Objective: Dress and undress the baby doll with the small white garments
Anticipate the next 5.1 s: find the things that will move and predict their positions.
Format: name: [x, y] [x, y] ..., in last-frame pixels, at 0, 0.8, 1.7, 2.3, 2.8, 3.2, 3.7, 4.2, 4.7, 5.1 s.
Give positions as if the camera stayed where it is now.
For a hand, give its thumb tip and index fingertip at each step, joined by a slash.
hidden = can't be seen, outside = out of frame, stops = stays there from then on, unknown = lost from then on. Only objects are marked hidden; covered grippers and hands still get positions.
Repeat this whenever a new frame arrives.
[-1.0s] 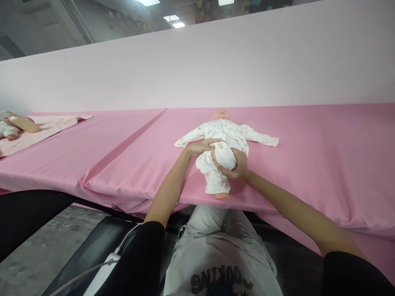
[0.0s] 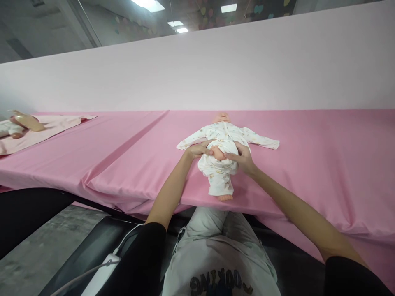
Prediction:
white patterned baby pants: [220, 167] [226, 169] [228, 168] [228, 171] [227, 167] [226, 170] [226, 168] stops
left hand: [214, 154]/[227, 143] [221, 157]/[230, 151] [219, 147]/[227, 144] [222, 151]/[224, 152] [215, 143]/[208, 149] [219, 153]/[218, 153] [210, 147]/[212, 148] [215, 140]/[213, 132] [199, 129]/[200, 130] [189, 141]/[187, 133]
right hand: [226, 153]/[228, 150] [240, 148]/[235, 152] [233, 145]/[240, 152] [229, 155]/[227, 149] [238, 143]/[238, 141] [228, 148]/[229, 150] [235, 145]/[246, 150] [236, 143]/[239, 148] [241, 139]/[239, 134] [267, 141]/[273, 131]

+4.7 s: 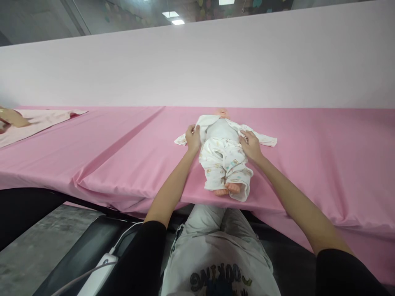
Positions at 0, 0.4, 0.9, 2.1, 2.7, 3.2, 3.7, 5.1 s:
left hand: [197, 126]/[198, 127] [187, 138]/[184, 130] [222, 140]/[221, 141] [208, 138]/[204, 141] [212, 137]/[210, 138] [208, 129]/[205, 132] unknown
right hand: [240, 136]/[238, 131] [265, 139]/[270, 129] [231, 143]/[229, 143] [233, 140]/[238, 142] [235, 135]/[240, 139] [237, 129]/[241, 136] [235, 135]/[239, 140] [236, 145]/[237, 142]

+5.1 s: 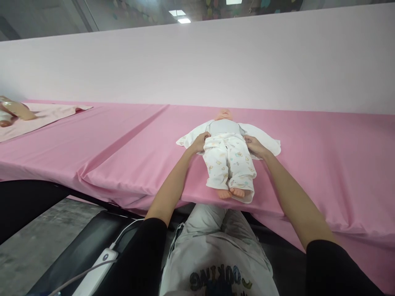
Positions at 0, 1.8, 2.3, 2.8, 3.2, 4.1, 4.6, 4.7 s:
left hand: [212, 145]/[208, 140] [207, 141]/[209, 141] [207, 137]/[205, 140] [211, 135]/[207, 139] [210, 131]/[210, 135] [209, 133]/[209, 133] [207, 130]/[206, 128] [206, 128]/[205, 127]
right hand: [239, 146]/[241, 143] [241, 140]/[241, 137] [241, 136]/[244, 137] [237, 136]/[242, 137] [240, 130]/[242, 136] [239, 132]/[239, 133] [241, 129]/[241, 127] [242, 128]/[241, 126]

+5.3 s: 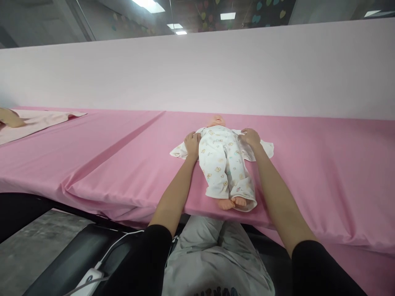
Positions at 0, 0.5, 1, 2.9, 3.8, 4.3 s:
left hand: [200, 137]/[201, 136] [200, 138]/[202, 135] [206, 142]/[204, 134] [201, 143]/[200, 143] [189, 136]/[188, 143] [198, 126]/[200, 128]
right hand: [239, 136]/[241, 134] [247, 136]/[244, 132] [246, 138]/[250, 138] unknown

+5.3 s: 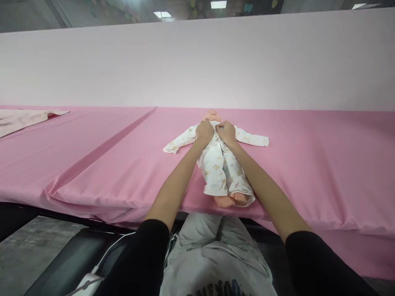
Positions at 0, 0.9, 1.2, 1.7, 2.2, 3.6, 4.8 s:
right hand: [217, 126]/[215, 129] [223, 128]/[219, 126] [221, 125]/[220, 122] [212, 124]/[207, 121] [212, 126]/[208, 124] [215, 126]/[214, 124] [214, 128]/[213, 126]

